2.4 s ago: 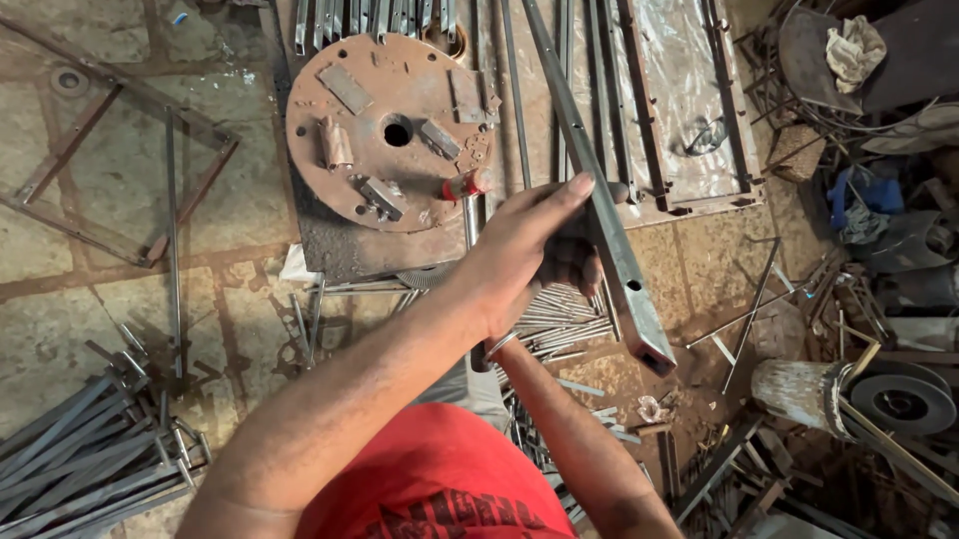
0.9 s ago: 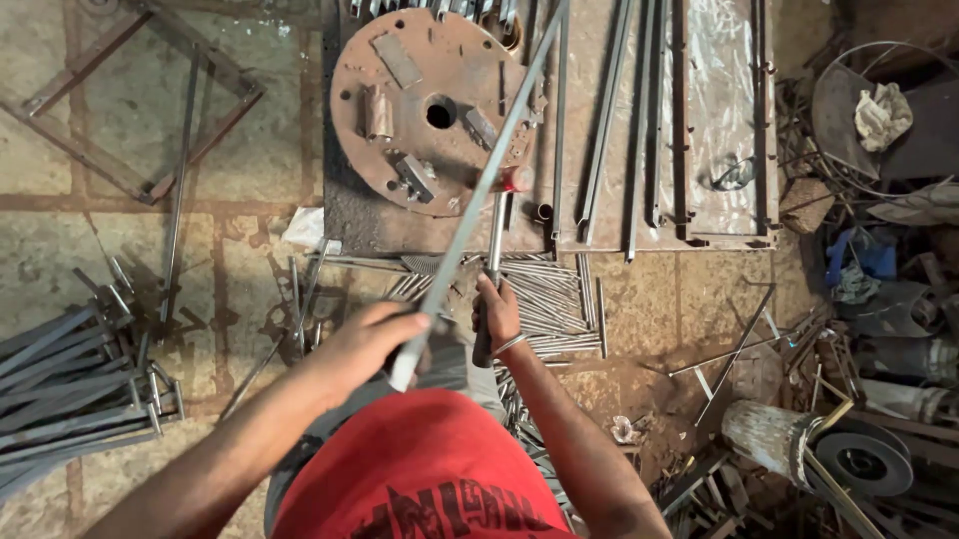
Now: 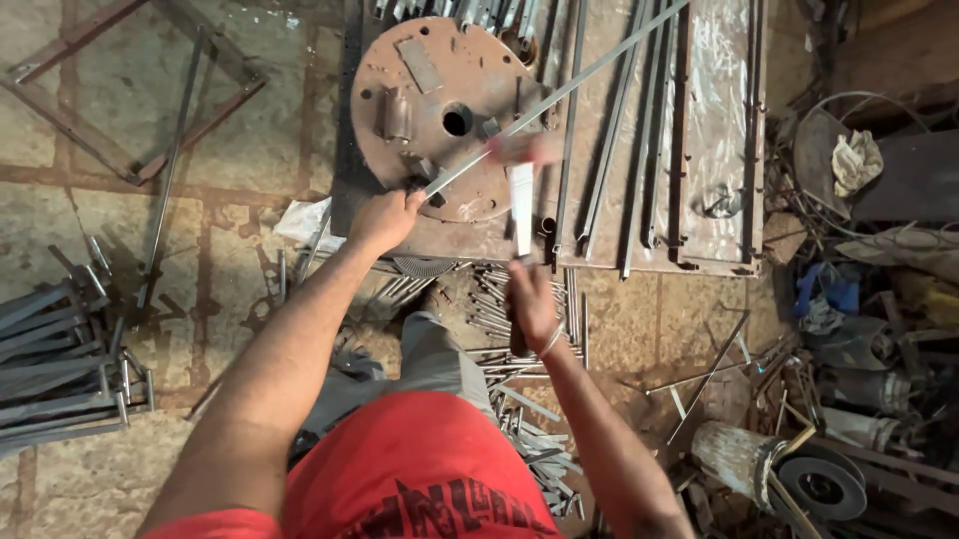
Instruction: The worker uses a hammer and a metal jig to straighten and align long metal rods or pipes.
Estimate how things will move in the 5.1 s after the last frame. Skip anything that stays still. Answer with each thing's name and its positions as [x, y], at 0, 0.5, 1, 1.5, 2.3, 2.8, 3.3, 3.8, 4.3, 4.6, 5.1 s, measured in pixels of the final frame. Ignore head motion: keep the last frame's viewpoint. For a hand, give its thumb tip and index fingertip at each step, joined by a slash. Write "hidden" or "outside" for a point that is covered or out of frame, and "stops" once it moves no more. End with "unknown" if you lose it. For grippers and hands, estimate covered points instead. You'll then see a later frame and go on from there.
red-headed mallet: [521, 225] [539, 223] [571, 245] [494, 250] [494, 251] [495, 246] [497, 243] [496, 248] [500, 252] [498, 249] [492, 250]
square steel tube with holes: [554, 97] [530, 118] [507, 136] [616, 172] [711, 158] [699, 150] [678, 161] [678, 153] [689, 159] [667, 146] [510, 137]
left hand: [419, 195]/[403, 213] [371, 254]/[353, 272] [332, 299]/[314, 317] [583, 289]/[577, 322] [683, 235]/[712, 275] [686, 234]/[705, 263] [662, 255]/[671, 292] [684, 249]/[680, 281] [704, 247]/[709, 277] [660, 243]/[660, 291] [423, 261]/[420, 269]
right hand: [504, 273]/[504, 287] [521, 270]/[519, 278] [528, 284]/[522, 294] [499, 309]/[489, 306] [507, 327]/[499, 329] [508, 333]/[503, 336] [487, 295]/[485, 303] [482, 287]/[483, 298] [487, 281]/[488, 296] [495, 281]/[494, 295] [479, 277]/[479, 288]

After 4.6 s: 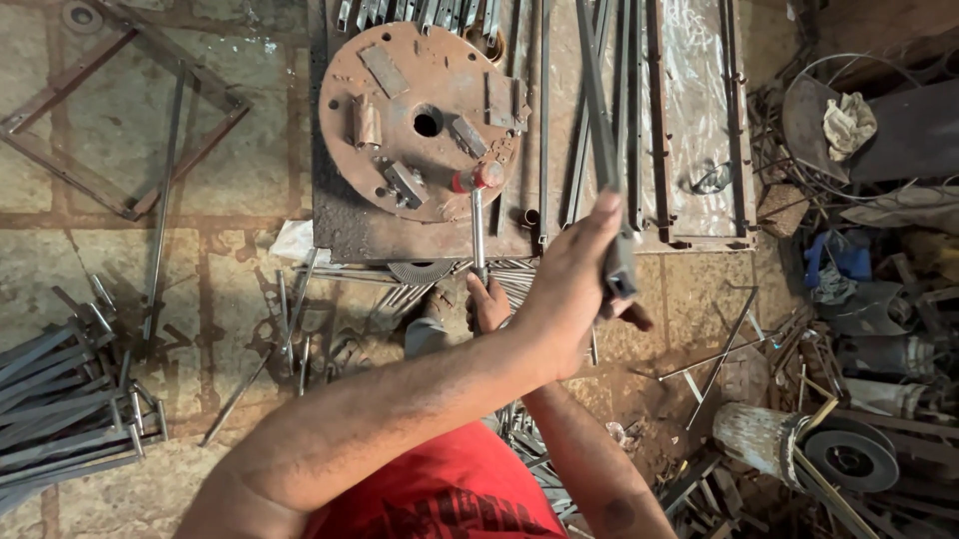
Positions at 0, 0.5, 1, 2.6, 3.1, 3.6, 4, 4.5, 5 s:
red-headed mallet: [478, 244] [475, 247] [545, 226] [664, 193] [551, 227] [473, 258] [478, 247] stops
square steel tube with holes: [599, 112] [460, 135] [465, 113] hidden [354, 277] [584, 168] [655, 167] [662, 162] [641, 166]
left hand: [605, 208]/[619, 257] [402, 264]/[401, 272] [360, 251]/[350, 270] unknown
right hand: [478, 276]/[480, 290] [466, 274]/[467, 286] [518, 262]/[514, 270] [574, 246]/[562, 240] [523, 274]/[520, 288] [464, 285]/[470, 295] [467, 326]/[460, 301] [469, 289]/[466, 294] [481, 314]/[471, 289]

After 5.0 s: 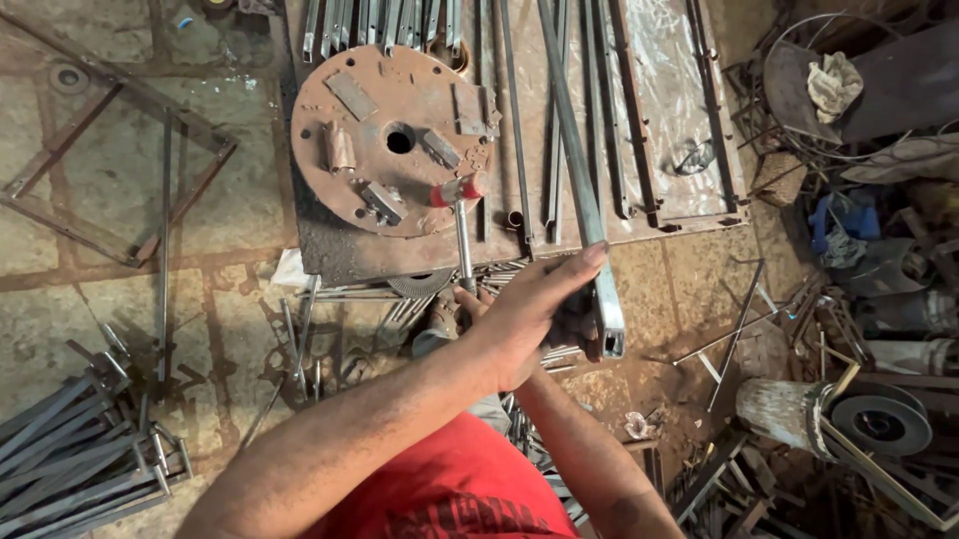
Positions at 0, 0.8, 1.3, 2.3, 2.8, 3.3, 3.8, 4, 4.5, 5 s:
red-headed mallet: [465, 255] [575, 251] [583, 230] [601, 171] stops
square steel tube with holes: [574, 150] [497, 115] [500, 26] [475, 66] stops
square steel tube with holes: [554, 97] [554, 97] [554, 97] [554, 97] [554, 97] [554, 97] [554, 97] [554, 97] [555, 78] [539, 70]
left hand: [591, 252]/[599, 288] [467, 237]/[460, 256] [514, 176]/[494, 183] [435, 250]/[405, 254] [424, 258]/[399, 259] [419, 262]/[397, 266] [450, 244]/[430, 247] [517, 212]/[499, 213] [552, 211]/[534, 208] [527, 216]/[517, 213]
right hand: [470, 315]/[457, 292] [566, 271]/[568, 286] [576, 247]/[577, 259] [740, 176]/[764, 146] unknown

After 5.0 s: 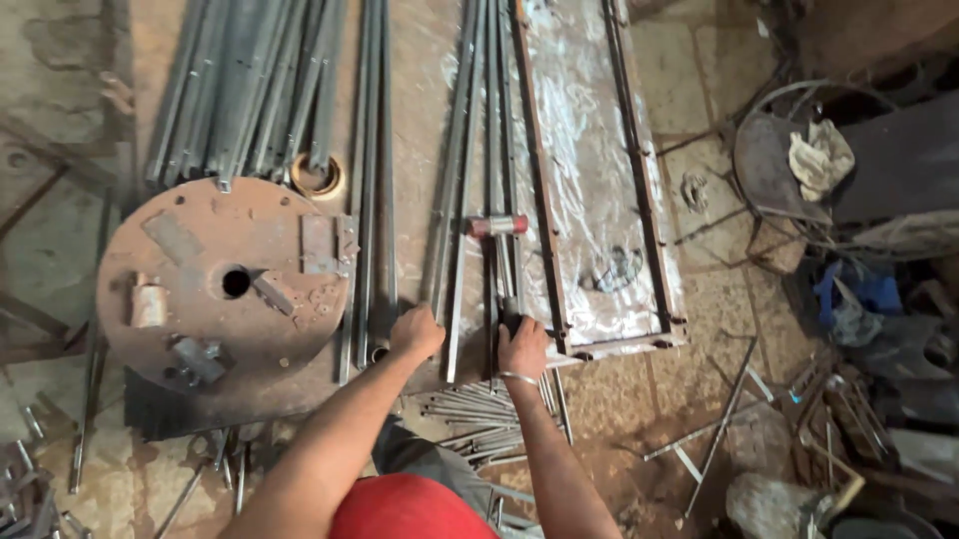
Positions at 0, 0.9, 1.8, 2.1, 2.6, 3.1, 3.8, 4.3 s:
red-headed mallet: [505, 284] [457, 332] hidden hidden [446, 358] [429, 353] [427, 336] [416, 346]
square steel tube with holes: [450, 165] outside outside outside outside [3, 529] [62, 470] [73, 475]
left hand: [434, 324]/[426, 318] [274, 435]/[287, 455] [196, 498]/[231, 500] [203, 471]/[234, 455] outside outside outside outside
right hand: [499, 326]/[523, 320] [447, 367]/[455, 367] unknown

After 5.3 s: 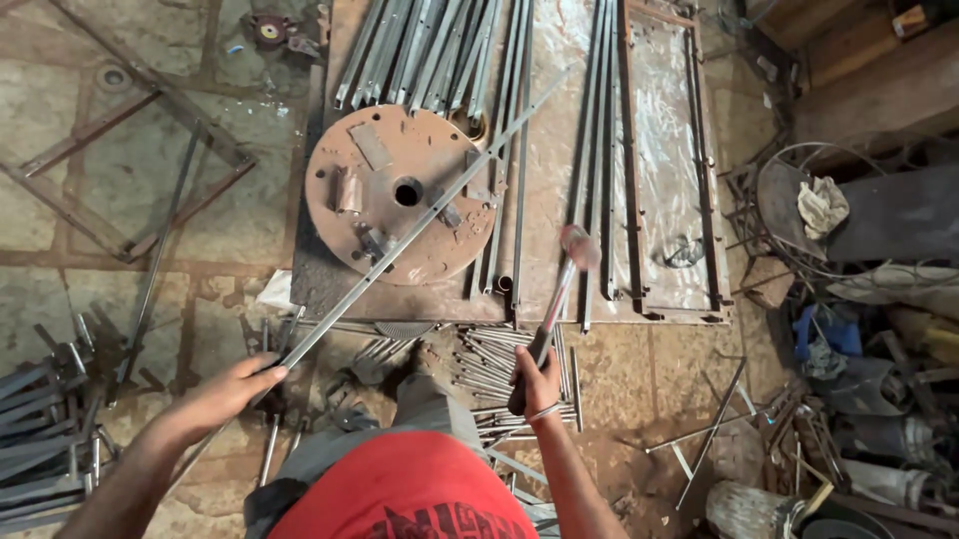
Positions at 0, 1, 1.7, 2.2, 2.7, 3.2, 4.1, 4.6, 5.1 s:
red-headed mallet: [554, 307] [585, 271] [496, 273] [509, 280] [510, 310] [491, 289] [485, 289] [490, 264] [489, 313]
square steel tube with holes: [435, 210] [385, 261] [352, 305] [330, 350] [423, 271] [582, 193] [612, 188] [552, 182] [449, 201]
left hand: [279, 369]/[286, 362] [205, 444]/[199, 467] outside outside [235, 444]/[225, 472] [563, 272]/[585, 294] [618, 244]/[635, 266] [528, 257]/[538, 272] [368, 305]/[368, 321]
right hand: [520, 348]/[524, 351] [524, 324]/[510, 314] [491, 311]/[496, 308] [505, 318]/[514, 315] [501, 344]/[495, 360] [486, 366]/[479, 373] [486, 361]/[480, 372] [487, 347]/[482, 369] [484, 345]/[479, 363]

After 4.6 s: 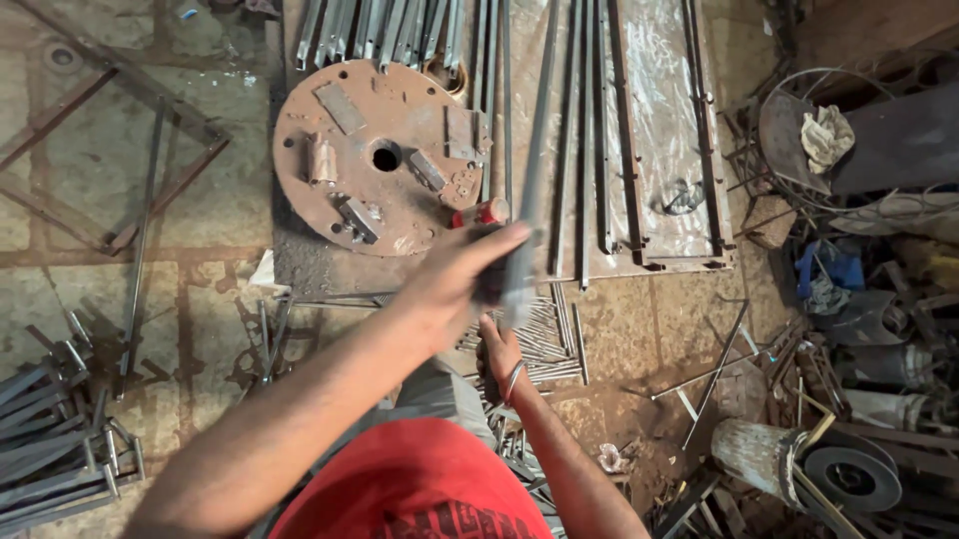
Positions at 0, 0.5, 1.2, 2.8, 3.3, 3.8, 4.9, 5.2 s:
red-headed mallet: [482, 232] [484, 284] [450, 252] [505, 248] [461, 279] [465, 264] stops
square steel tube with holes: [538, 142] [433, 168] [412, 199] hidden [455, 167] [597, 161] [609, 143] [604, 140]
left hand: [516, 228]/[528, 242] [357, 283]/[359, 300] [253, 359]/[247, 374] unknown
right hand: [484, 318]/[481, 340] [480, 317]/[476, 335] [464, 298]/[467, 282] [490, 304]/[495, 307] [462, 323]/[468, 327] [482, 319]/[466, 312] [489, 340]/[479, 327] [485, 347]/[477, 331]

